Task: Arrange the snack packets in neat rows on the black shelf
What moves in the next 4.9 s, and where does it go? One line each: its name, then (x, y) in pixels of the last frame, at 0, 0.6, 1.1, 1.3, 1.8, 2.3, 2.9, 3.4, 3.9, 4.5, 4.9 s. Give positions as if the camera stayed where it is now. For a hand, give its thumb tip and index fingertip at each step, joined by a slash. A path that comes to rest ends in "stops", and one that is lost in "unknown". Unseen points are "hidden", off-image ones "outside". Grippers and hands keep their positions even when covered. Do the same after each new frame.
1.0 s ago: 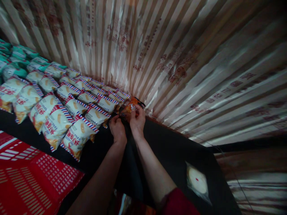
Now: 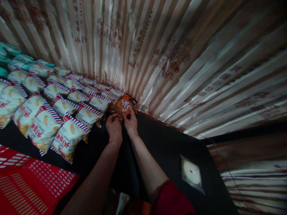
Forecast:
left hand: (117, 118)/(118, 114) (127, 120)/(128, 117) (151, 153)/(153, 152) (172, 214)/(173, 213) outside outside outside outside unknown
right hand: (124, 114)/(129, 106) (129, 124)/(131, 117) (145, 171)/(140, 157) outside outside outside outside outside outside outside outside

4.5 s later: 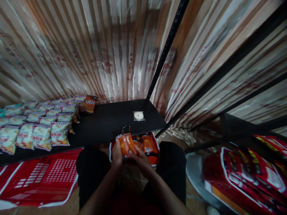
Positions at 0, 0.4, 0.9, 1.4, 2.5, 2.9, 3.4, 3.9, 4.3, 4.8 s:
orange snack packet: (126, 144) (125, 143) (122, 141) (121, 141) (113, 137) (113, 134) (111, 124) (101, 113) (94, 108) (88, 107)
left hand: (117, 139)/(122, 141) (117, 138)/(120, 141) (115, 137)/(117, 141) (114, 139)/(119, 140) (113, 135)/(114, 135) (111, 131)/(112, 131) (108, 120)/(108, 120) (96, 111)/(95, 111) (89, 109)/(86, 108) (86, 111)/(85, 107)
right hand: (130, 150)/(128, 143) (126, 152)/(126, 142) (124, 153)/(125, 139) (122, 154)/(124, 138) (120, 150)/(118, 143) (116, 143)/(117, 139) (109, 130)/(112, 128) (98, 120)/(101, 118) (92, 115)/(94, 113) (89, 113)/(90, 113)

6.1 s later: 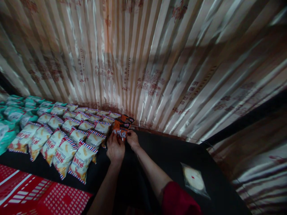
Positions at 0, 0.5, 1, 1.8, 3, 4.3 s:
orange snack packet: (121, 131) (122, 132) (122, 131) (121, 129) (120, 137) (120, 137)
left hand: (119, 140)/(117, 134) (124, 142)/(118, 133) (120, 145)/(118, 131) (121, 142)/(118, 131) (140, 160)/(143, 153) outside
right hand: (126, 134)/(125, 133) (126, 135)/(125, 132) (127, 135)/(125, 133) (126, 131)/(127, 127) (144, 163)/(139, 157) outside

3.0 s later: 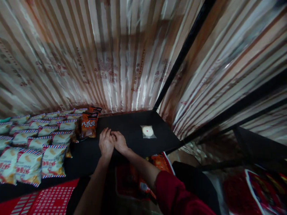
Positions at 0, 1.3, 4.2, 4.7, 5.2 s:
orange snack packet: hidden (147, 171) (159, 180) (150, 160) (145, 161)
left hand: (109, 135)/(111, 129) (146, 190)/(151, 183) (142, 205)/(151, 195) (168, 206)/(160, 187) (153, 198)/(151, 198)
right hand: (113, 136)/(110, 134) (155, 188)/(148, 181) (166, 172)/(154, 170) (159, 161)/(156, 152) (148, 161)/(151, 149)

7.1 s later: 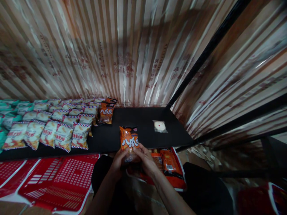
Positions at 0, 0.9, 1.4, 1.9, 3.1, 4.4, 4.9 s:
orange snack packet: (129, 143) (113, 128) (106, 117) (103, 115) (103, 115) (104, 114) (103, 118)
left hand: (129, 148)/(132, 146) (107, 135)/(105, 134) (105, 131)/(103, 126) (102, 130)/(100, 123) (104, 127)/(101, 122) (105, 125)/(102, 121) (110, 127)/(110, 127)
right hand: (134, 148)/(132, 145) (114, 134)/(119, 127) (106, 123)/(109, 118) (103, 122)/(107, 118) (105, 120)/(107, 116) (108, 123)/(110, 118) (114, 126)/(113, 123)

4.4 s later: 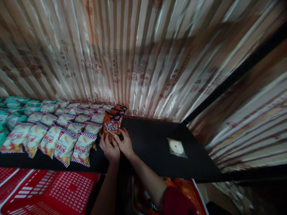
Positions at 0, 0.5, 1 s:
left hand: (112, 139)/(109, 133) (118, 142)/(118, 142) (134, 152)/(131, 154)
right hand: (116, 136)/(118, 130) (122, 141)/(121, 137) (142, 155)/(139, 149)

